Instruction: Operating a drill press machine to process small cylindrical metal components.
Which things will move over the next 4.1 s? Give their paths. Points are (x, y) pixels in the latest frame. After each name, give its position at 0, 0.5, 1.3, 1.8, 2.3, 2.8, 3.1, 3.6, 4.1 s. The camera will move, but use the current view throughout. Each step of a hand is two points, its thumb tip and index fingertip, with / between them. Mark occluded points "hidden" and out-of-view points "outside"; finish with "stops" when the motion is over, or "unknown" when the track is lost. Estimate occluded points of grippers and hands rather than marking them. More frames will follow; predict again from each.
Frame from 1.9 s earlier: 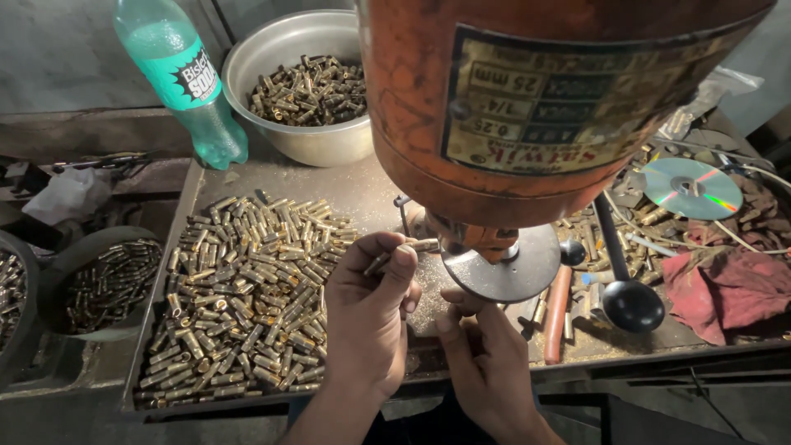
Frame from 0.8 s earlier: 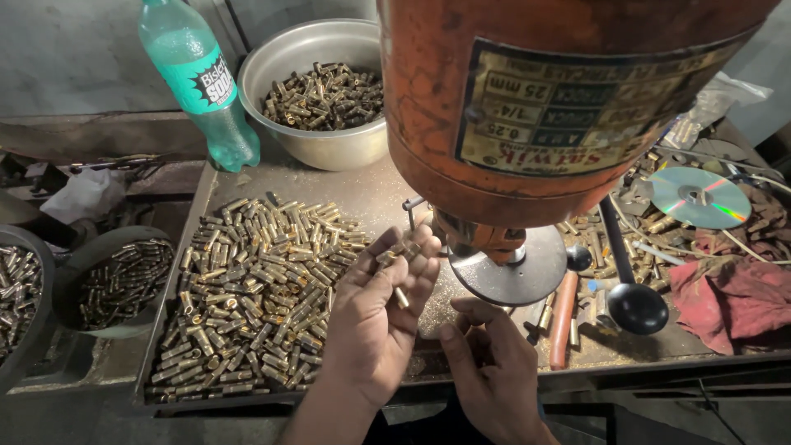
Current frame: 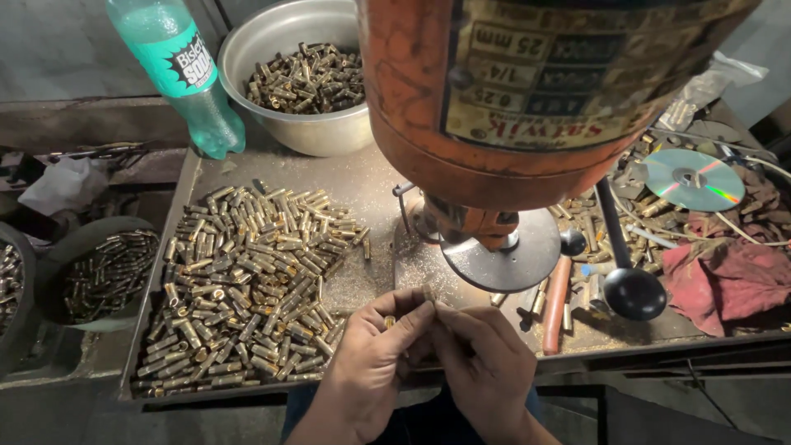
small brass cylinder: (428, 297) (416, 251) hidden hidden hidden hidden hidden hidden hidden
left hand: (424, 309)/(434, 302) (392, 256)/(411, 250) (304, 47)/(309, 45) (437, 278)/(438, 204) (442, 268)/(444, 231) (419, 254)/(424, 198) (424, 249)/(428, 219) (431, 257)/(409, 257) (430, 254)/(433, 235)
right hand: (438, 327)/(446, 309) (436, 332)/(452, 308) (447, 331)/(455, 315) (487, 303)/(586, 238) (490, 292)/(556, 227) (541, 302)/(589, 272) (523, 240)/(531, 212) (491, 372)/(490, 356) (462, 379)/(479, 362)

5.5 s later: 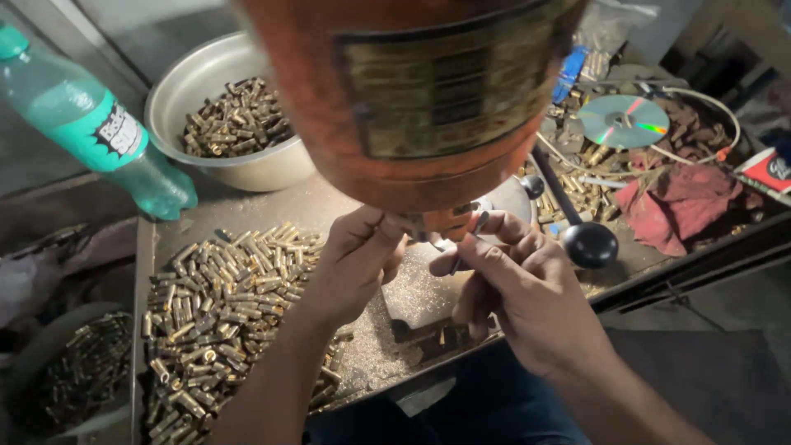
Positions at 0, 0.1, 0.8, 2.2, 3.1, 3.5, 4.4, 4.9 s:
dark metal chuck key: (467, 244) (460, 246) (439, 238) (423, 251) (430, 248) (393, 257) (397, 256) (430, 237)
left hand: (394, 215)/(421, 229) (392, 214)/(420, 225) (404, 251)/(416, 241) (398, 249)/(408, 248) (400, 254)/(411, 247) (398, 251)/(410, 248) (400, 250)/(412, 246) (404, 249)/(416, 249)
right hand: (473, 235)/(461, 234) (462, 243)/(453, 239) (455, 252)/(458, 236) (438, 260)/(439, 246) (439, 261)/(448, 246) (414, 271)/(396, 260) (411, 263)/(397, 248) (449, 233)/(443, 238)

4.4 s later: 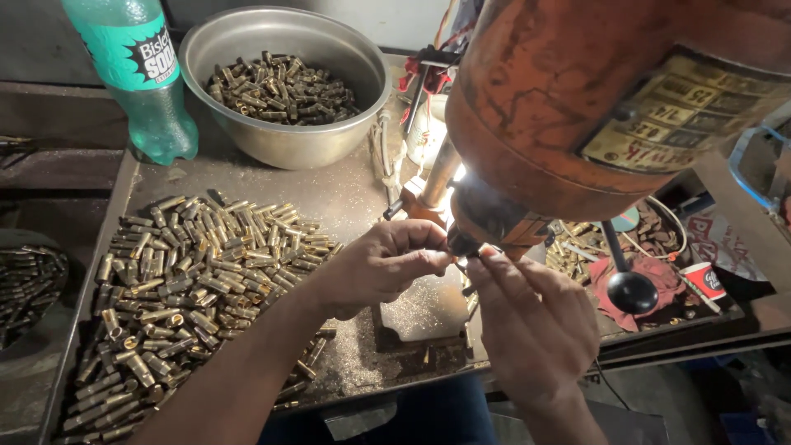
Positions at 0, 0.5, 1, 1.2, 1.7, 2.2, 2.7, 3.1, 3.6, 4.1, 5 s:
dark metal chuck key: (471, 262) (479, 255) (526, 298) (522, 314) (529, 323) (536, 281) (499, 273) (505, 270) (512, 267) (529, 263) hidden
left hand: (443, 260)/(451, 259) (446, 260)/(453, 263) (450, 234)/(461, 234) (476, 238)/(489, 235) (463, 237)/(464, 204) (466, 260)/(460, 234) (459, 249)/(468, 220) (456, 248)/(474, 231) (455, 245)/(460, 224) (458, 258)/(453, 232) (456, 262)/(463, 241)
right hand: (476, 272)/(474, 254) (501, 256)/(486, 259) (539, 315)/(541, 299) (529, 333)/(534, 313) (532, 343)/(540, 320) (536, 301)/(547, 285) (518, 272)/(509, 267) (496, 279)/(497, 271) (515, 277)/(530, 275) (533, 279)/(538, 274) (490, 277)/(488, 264)

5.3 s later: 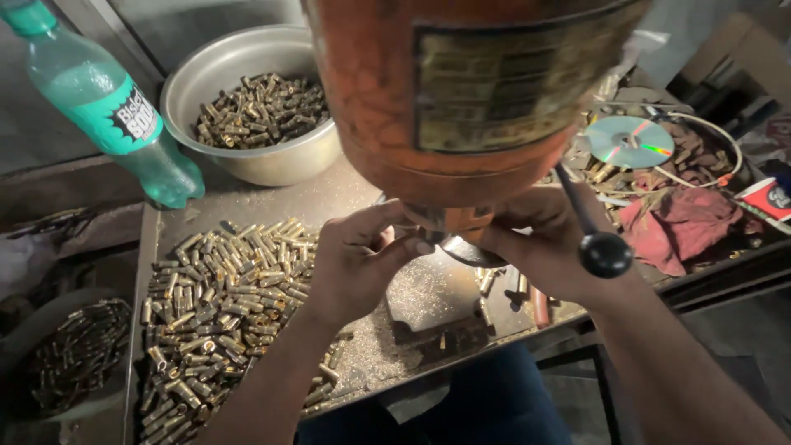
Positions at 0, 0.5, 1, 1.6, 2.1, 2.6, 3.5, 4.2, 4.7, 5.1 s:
dark metal chuck key: hidden (471, 252) (452, 249) hidden hidden (470, 245) hidden hidden hidden hidden
left hand: (426, 244)/(424, 214) (436, 248)/(434, 220) (429, 248)/(432, 227) (425, 243)/(433, 217) (439, 254)/(442, 216) (442, 250)/(443, 220) (445, 244)/(444, 213) (396, 225)/(413, 238) (443, 249)/(450, 224) (444, 253)/(452, 224)
right hand: (483, 228)/(477, 214) (493, 256)/(474, 245) (467, 259)/(460, 243) (474, 251)/(466, 242) (486, 244)/(478, 228) (494, 260)/(485, 248) (483, 241)/(474, 228) (517, 240)/(511, 231) (507, 257)/(505, 241) (499, 266)/(479, 260)

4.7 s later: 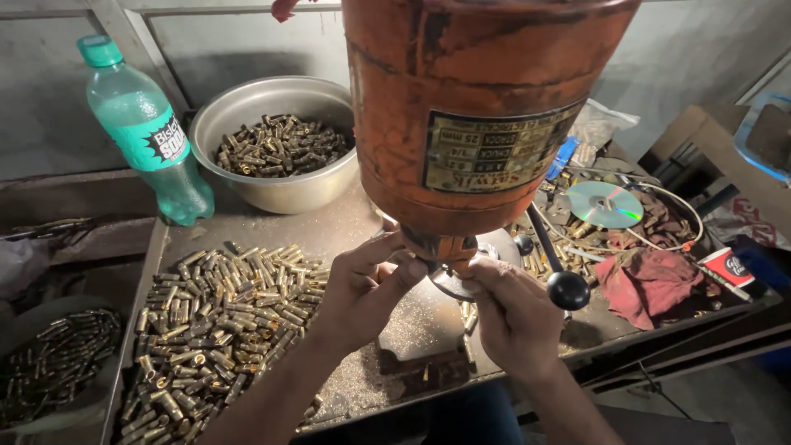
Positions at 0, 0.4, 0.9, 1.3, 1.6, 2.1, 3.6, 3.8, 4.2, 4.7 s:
left hand: (420, 267)/(428, 249) (420, 269)/(429, 246) (429, 278)/(429, 242) (423, 271)/(427, 239) (428, 276)/(435, 253) (415, 276)/(423, 251) (426, 279)/(434, 247) (414, 277)/(418, 258) (418, 277)/(417, 235) (421, 289)/(413, 242)
right hand: (473, 282)/(472, 267) (466, 288)/(448, 279) (496, 278)/(497, 282) (486, 279)/(478, 268) (472, 290)/(466, 272) (461, 290)/(448, 282) (462, 290)/(452, 280) (481, 300)/(469, 286) (469, 282)/(470, 276) (462, 276)/(459, 276)

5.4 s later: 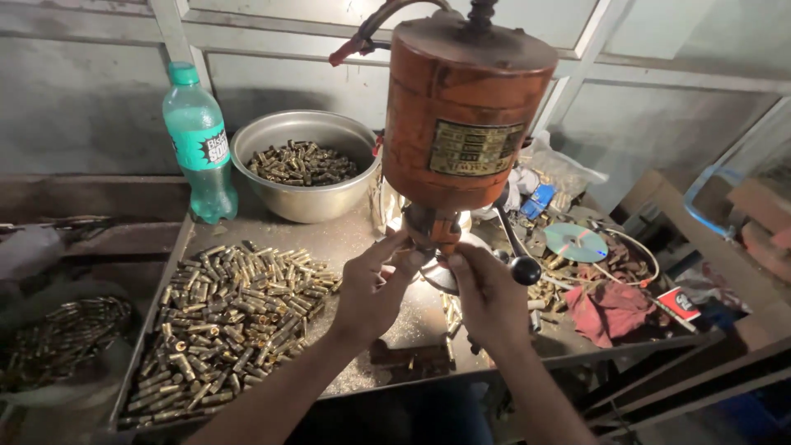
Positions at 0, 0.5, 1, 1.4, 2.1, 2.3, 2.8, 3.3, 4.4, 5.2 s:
dark metal chuck key: hidden (439, 267) (434, 264) (445, 285) (466, 324) (472, 334) (472, 334) (472, 334) (472, 334) hidden
left hand: (419, 259)/(415, 226) (420, 260)/(428, 243) (415, 259)/(426, 244) (407, 256)/(424, 252) (422, 260)/(433, 249) (401, 264)/(408, 249) (391, 257)/(398, 246) (392, 259)/(401, 248) (355, 227)/(367, 225) (307, 346)/(296, 330)
right hand: (456, 260)/(451, 248) (451, 274)/(448, 261) (449, 282)/(440, 269) (449, 278)/(450, 265) (469, 276)/(465, 277) (478, 274)/(471, 272) (479, 250)/(484, 241) (477, 251)/(481, 243) (421, 362)/(453, 369) (474, 301)/(533, 259)

